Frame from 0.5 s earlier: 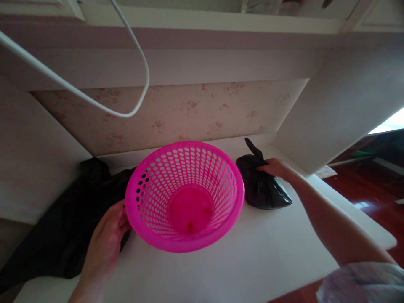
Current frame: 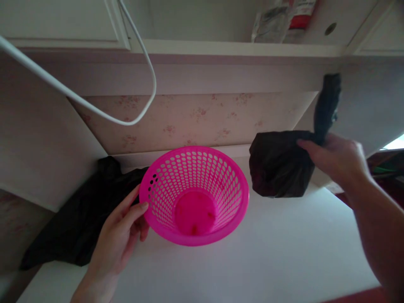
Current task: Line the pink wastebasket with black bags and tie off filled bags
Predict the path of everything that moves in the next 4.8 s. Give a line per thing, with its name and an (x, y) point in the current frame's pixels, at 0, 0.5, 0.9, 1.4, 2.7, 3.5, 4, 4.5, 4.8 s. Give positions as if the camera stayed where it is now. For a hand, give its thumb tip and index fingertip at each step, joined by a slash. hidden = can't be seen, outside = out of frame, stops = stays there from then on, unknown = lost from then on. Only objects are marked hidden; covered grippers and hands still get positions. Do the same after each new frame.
pink plastic wastebasket: (194, 197) (201, 203) (206, 213) (207, 206) stops
black bag filled with trash: (284, 160) (275, 129) (196, 159) (202, 197) (200, 206) (200, 203) (201, 197) (202, 196) (199, 201)
left hand: (153, 203)/(148, 184) (158, 208)/(155, 188) (152, 209)/(146, 189) (175, 190)/(177, 182) (180, 179)/(183, 181) (171, 184)/(172, 176) (155, 167)/(153, 165) (183, 239)/(199, 222) (166, 178)/(169, 171)
right hand: (299, 140)/(305, 142) (292, 46)/(293, 49) (221, 106)/(223, 110) (205, 172)/(209, 169) (208, 185)/(206, 178) (226, 169)/(221, 165) (248, 170)/(237, 169) (253, 190)/(234, 181) (243, 169)/(237, 171)

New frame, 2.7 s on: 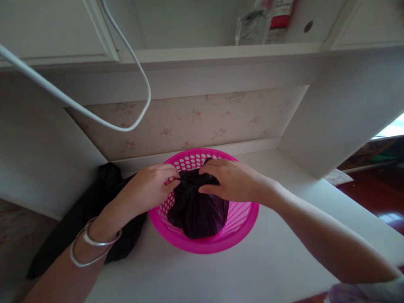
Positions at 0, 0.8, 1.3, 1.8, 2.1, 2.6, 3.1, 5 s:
black bag filled with trash: (198, 205) (197, 201) (197, 196) (195, 193) (197, 199) (201, 206) (204, 211) hidden
left hand: (177, 179)/(180, 182) (168, 185)/(169, 177) (152, 170)/(150, 168) (180, 235)/(194, 219) (163, 179)/(167, 172) unknown
right hand: (204, 184)/(202, 177) (220, 167)/(216, 163) (242, 167)/(232, 166) (242, 184)/(223, 176) (237, 166)/(232, 168) unknown

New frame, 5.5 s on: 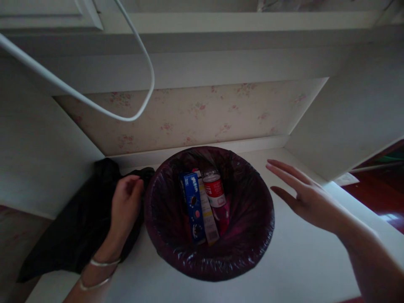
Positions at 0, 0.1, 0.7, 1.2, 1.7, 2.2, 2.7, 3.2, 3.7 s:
pink plastic wastebasket: (210, 213) (210, 213) (210, 211) (210, 210) (210, 212) (211, 214) (208, 212) (204, 225) (208, 233)
black bag filled with trash: (210, 213) (210, 213) (209, 210) (214, 209) (214, 211) (214, 214) (211, 212) (204, 226) (208, 235)
left hand: (138, 182)/(135, 179) (134, 196)/(133, 190) (206, 279)/(191, 248) (206, 280)/(193, 253) (207, 283)/(193, 260) (178, 155)/(175, 150) (188, 152)/(190, 152) (166, 168)/(168, 170) (180, 166)/(182, 155)
right hand: (272, 187)/(262, 167) (272, 196)/(263, 172) (265, 204)/(258, 208) (295, 193)/(288, 194) (237, 184)/(231, 181) (234, 168)/(232, 147) (240, 176)/(230, 169) (239, 158)/(232, 164) (229, 171)/(221, 162)

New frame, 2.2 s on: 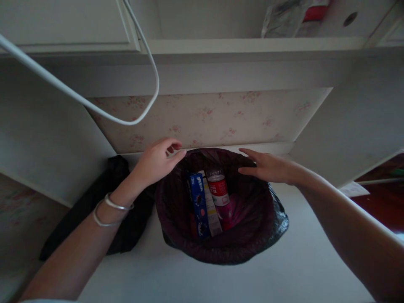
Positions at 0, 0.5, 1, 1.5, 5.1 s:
pink plastic wastebasket: (215, 207) (212, 207) (208, 217) (212, 225) hidden
black bag filled with trash: (218, 207) (215, 207) (208, 218) (212, 227) hidden
left hand: (188, 153)/(185, 149) (196, 152)/(197, 153) (175, 165)/(177, 167) (188, 164)/(190, 154) unknown
right hand: (237, 168)/(236, 150) (243, 176)/(234, 169) (243, 159)/(236, 164) (232, 170)/(226, 162) unknown

